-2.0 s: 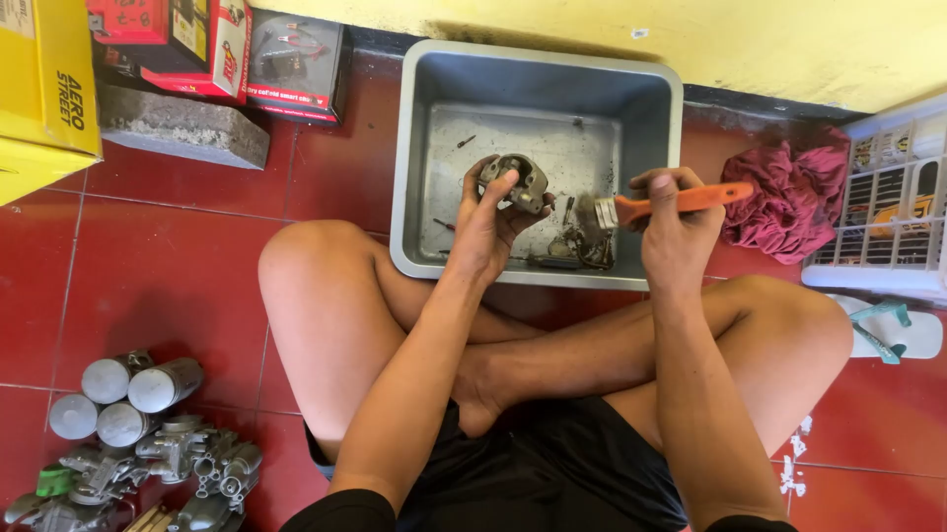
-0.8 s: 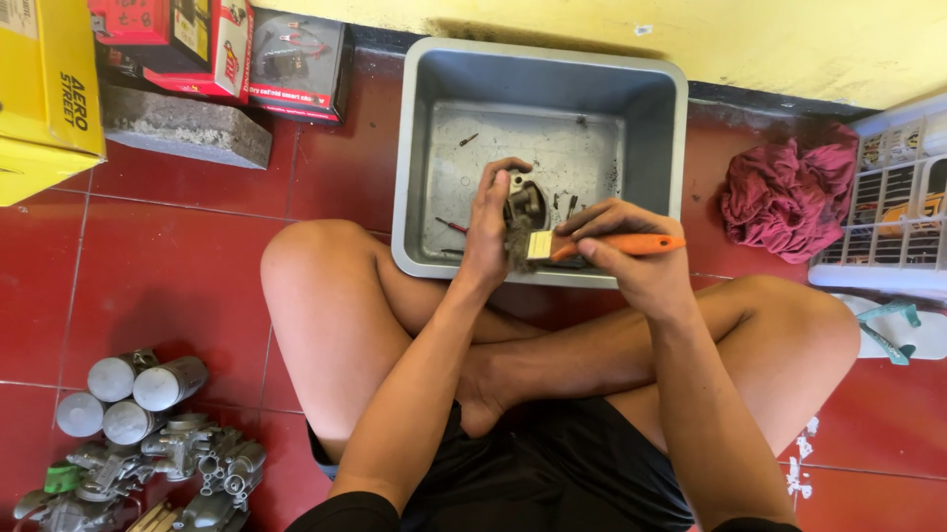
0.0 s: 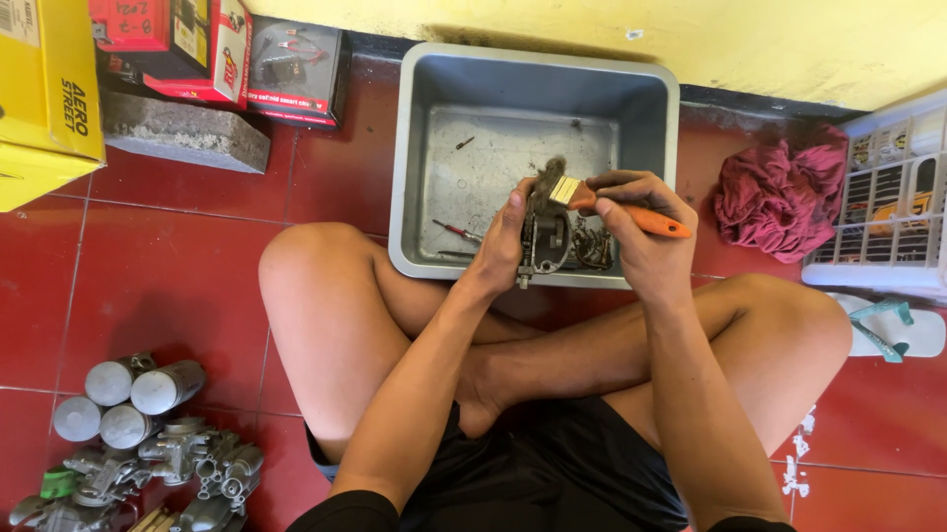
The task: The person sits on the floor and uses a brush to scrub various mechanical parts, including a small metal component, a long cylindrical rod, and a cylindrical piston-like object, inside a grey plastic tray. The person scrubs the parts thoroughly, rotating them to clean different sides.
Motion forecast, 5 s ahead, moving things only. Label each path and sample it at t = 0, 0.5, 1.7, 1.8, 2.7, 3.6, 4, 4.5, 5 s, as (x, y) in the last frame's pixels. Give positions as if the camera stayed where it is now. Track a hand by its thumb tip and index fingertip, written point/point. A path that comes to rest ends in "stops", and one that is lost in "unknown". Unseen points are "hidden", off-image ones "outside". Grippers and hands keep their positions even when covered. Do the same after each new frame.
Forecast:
orange-handled paintbrush: (607, 207) (606, 231) (625, 197) (601, 261) (626, 229) (605, 229) (611, 207) (662, 177) (648, 181)
small grey metal carburetor bowl: (545, 236) (542, 234) (543, 232) (540, 225) (541, 231) (542, 233) (543, 238) (524, 189) (529, 187)
left hand: (518, 192)/(561, 183) (516, 196)/(569, 191) (515, 193)/(561, 186) (506, 186)/(557, 182) (512, 188)/(561, 192) (521, 190)/(562, 191) (522, 191)/(567, 192) (529, 184)/(500, 165) (529, 182)/(506, 158)
right hand: (597, 200)/(601, 199) (581, 230)/(586, 227) (611, 191)/(617, 193) (590, 267)/(595, 257) (633, 216)/(623, 237) (594, 220)/(593, 237) (597, 199)/(592, 211) (653, 171)/(660, 170) (638, 175)/(644, 174)

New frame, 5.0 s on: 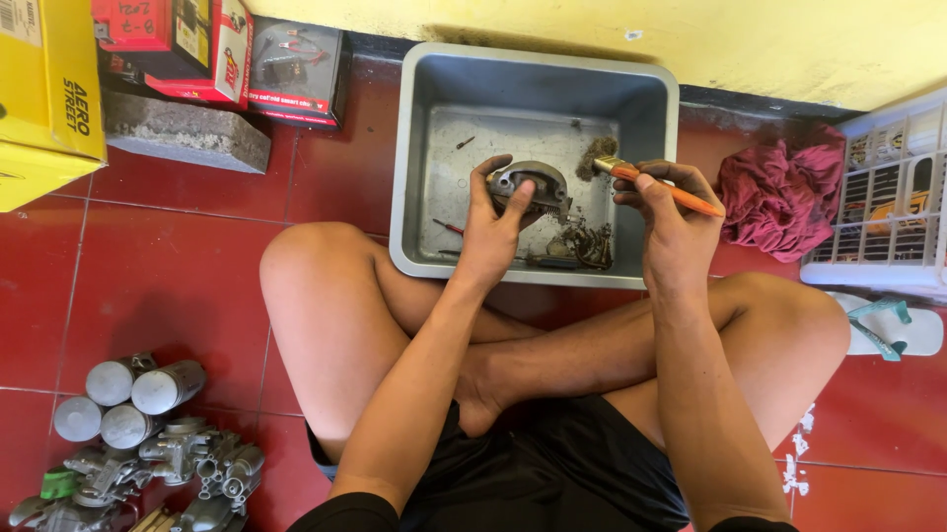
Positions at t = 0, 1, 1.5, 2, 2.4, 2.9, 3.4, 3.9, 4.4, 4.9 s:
orange-handled paintbrush: (648, 182) (603, 207) (629, 190) (625, 189) (651, 180) (637, 179) (645, 174) (659, 180) (611, 187) (581, 225)
small grey metal carburetor bowl: (530, 188) (522, 187) (530, 194) (530, 194) (556, 208) (562, 210) (561, 207) (518, 180) (514, 189) (522, 200)
left hand: (529, 183)/(507, 159) (538, 192)/(504, 163) (547, 199)/(511, 171) (544, 209)/(521, 178) (569, 218)/(543, 181) (576, 225)/(539, 166) (565, 214)/(530, 163) (485, 170)/(490, 195) (503, 184)/(508, 167) (513, 195)/(531, 174)
right hand: (638, 176)/(644, 174) (596, 203)/(610, 201) (616, 187)/(633, 182) (613, 183)/(624, 179) (631, 181)/(667, 152) (623, 180)/(650, 165) (638, 172)/(661, 159) (647, 168)/(661, 165) (608, 183)/(603, 167) (558, 223)/(568, 214)

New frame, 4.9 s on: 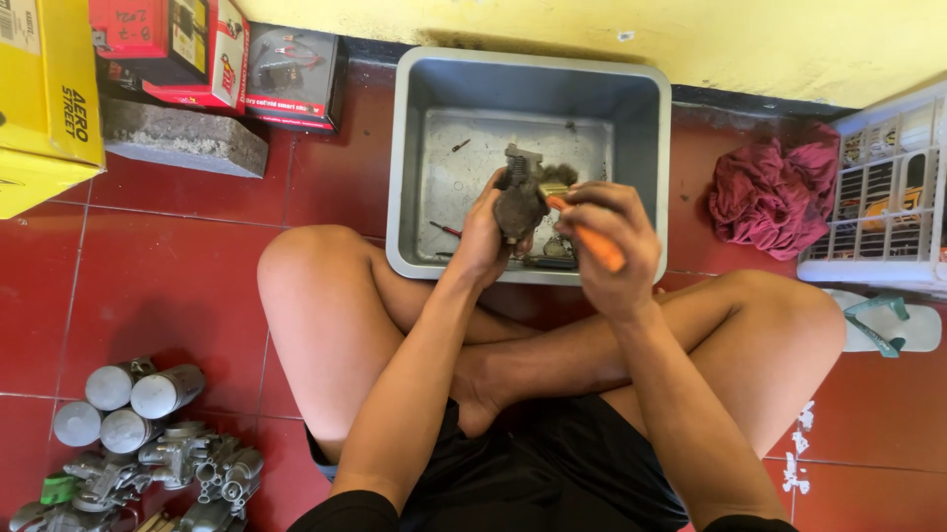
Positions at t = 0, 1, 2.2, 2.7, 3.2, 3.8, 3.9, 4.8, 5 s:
orange-handled paintbrush: (577, 223) (327, 368) (240, 380) (234, 374) (252, 350) (230, 404) (231, 456) (736, 199) (773, 162)
small grey metal carburetor bowl: (519, 199) (260, 372) (226, 405) stops
long silver fork tube with black brake caliper: hidden outside outside outside outside outside outside (488, 207) (559, 204)
left hand: (511, 195)/(528, 174) (259, 410)/(225, 359) outside outside outside outside outside (508, 205)/(484, 190) (552, 188)/(559, 191)
right hand: (554, 221)/(563, 212) (268, 409)/(264, 358) (214, 416)/(240, 387) (202, 411)/(219, 373) (220, 367)/(226, 351) (186, 419)/(183, 405) (182, 471)/(182, 468) (662, 217)/(679, 138) (711, 184)/(708, 116)

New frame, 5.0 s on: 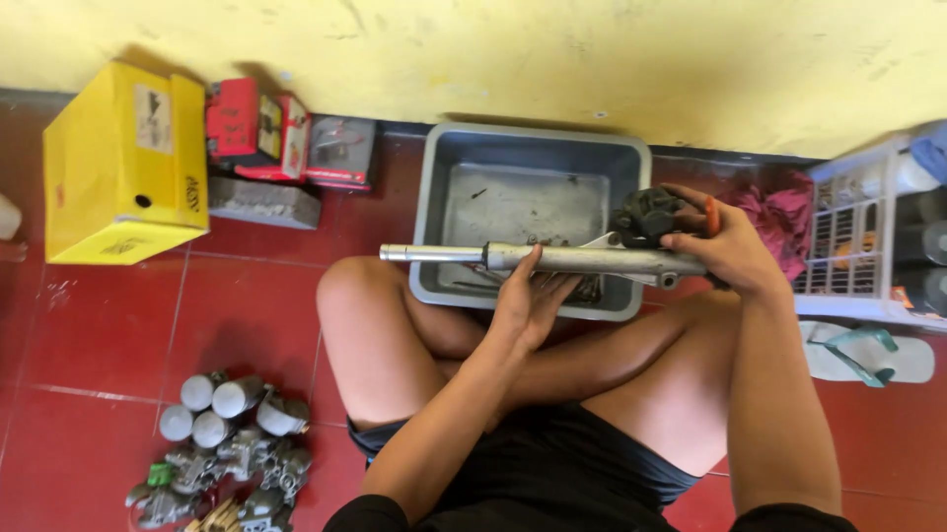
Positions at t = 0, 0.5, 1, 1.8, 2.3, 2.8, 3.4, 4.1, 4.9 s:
orange-handled paintbrush: (712, 226) (689, 208) (719, 203) (460, 231) (688, 230) (423, 253) (430, 227) (461, 206) (469, 210)
long silver fork tube with black brake caliper: (545, 259) (543, 232) (540, 224) (536, 228) (527, 229) (537, 229) (534, 228) (536, 227) (548, 231)
left hand: (538, 247)/(548, 246) (544, 216)/(537, 226) (408, 210)/(393, 201) (399, 215)/(401, 210) (394, 217)/(393, 212) (392, 217)/(397, 211) (392, 210)/(399, 208) (392, 209)/(399, 204) (399, 206)/(406, 226)
right hand: (663, 244)/(662, 188) (642, 221)/(655, 179) (695, 186)/(710, 195) (440, 222)/(449, 220) (657, 222)/(671, 218) (414, 245)/(415, 237) (410, 224)/(425, 219) (453, 222)/(466, 215) (470, 231)/(474, 215)

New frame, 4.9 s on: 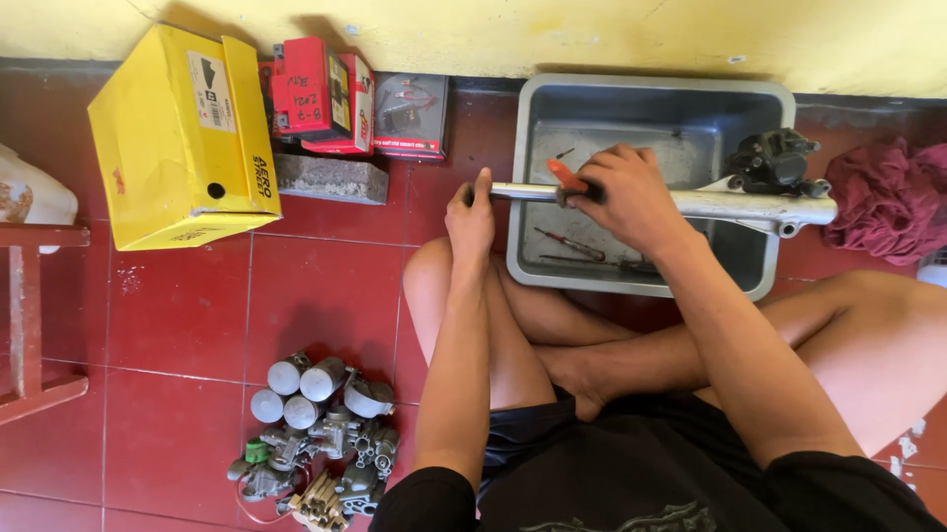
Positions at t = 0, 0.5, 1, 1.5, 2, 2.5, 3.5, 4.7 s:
orange-handled paintbrush: (574, 182) (502, 178) (580, 187) (494, 177) (691, 184) (621, 198) (641, 198) (867, 150)
long silver fork tube with black brake caliper: (664, 202) (659, 201) (682, 200) (653, 201) (646, 198) (674, 202) (621, 193) (629, 203)
left hand: (486, 177)/(490, 199) (486, 175)/(491, 195) (484, 173)/(487, 193) (478, 178)/(485, 193) (475, 174)/(482, 192) (471, 174)/(476, 189) (460, 179)/(464, 186) (471, 184)/(474, 183)
right hand: (575, 206)/(581, 187) (504, 200)/(513, 184) (578, 204)/(584, 187) (497, 197)/(507, 185) (672, 196)/(695, 196) (611, 202)/(625, 195) (634, 206)/(643, 199) (824, 157)/(846, 140)

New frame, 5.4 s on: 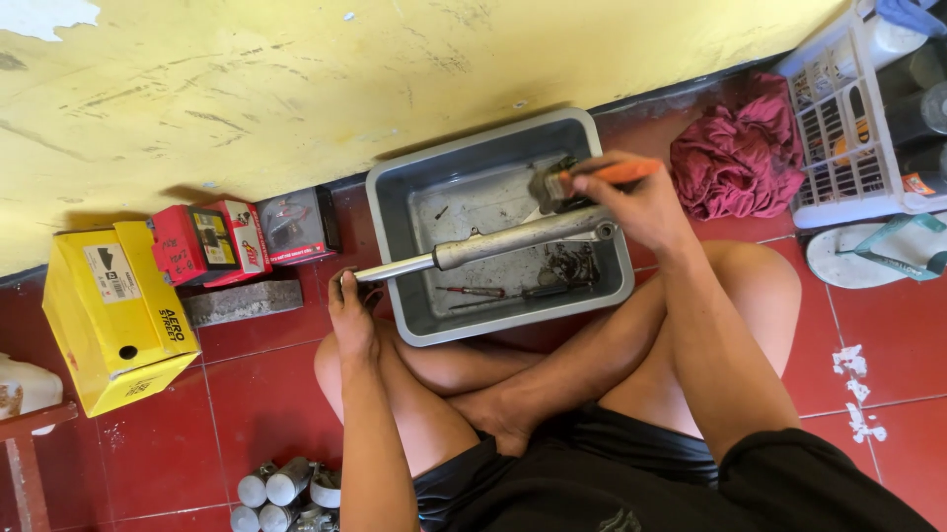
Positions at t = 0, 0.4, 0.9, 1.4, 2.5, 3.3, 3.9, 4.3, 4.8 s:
orange-handled paintbrush: (595, 177) (605, 185) (610, 181) (568, 226) (640, 218) (585, 210) (558, 171) (616, 185) (564, 249)
long silver fork tube with black brake caliper: (491, 244) (492, 243) (494, 244) (493, 240) (491, 240) (491, 241) (472, 243) (472, 250) (480, 248)
left hand: (345, 273)/(353, 269) (345, 272)/(353, 268) (348, 271)/(357, 269) (349, 271)/(354, 267) (348, 269)/(354, 265) (350, 267)/(355, 263) (365, 251)/(342, 240) (486, 266)/(462, 243) (492, 263)/(466, 244)
right hand: (573, 189)/(574, 177) (592, 188)/(595, 177) (591, 186)/(599, 175) (560, 222)/(566, 220) (632, 219)/(638, 211) (581, 204)/(580, 197) (547, 170)/(545, 158) (608, 188)/(609, 175) (557, 249)/(558, 244)

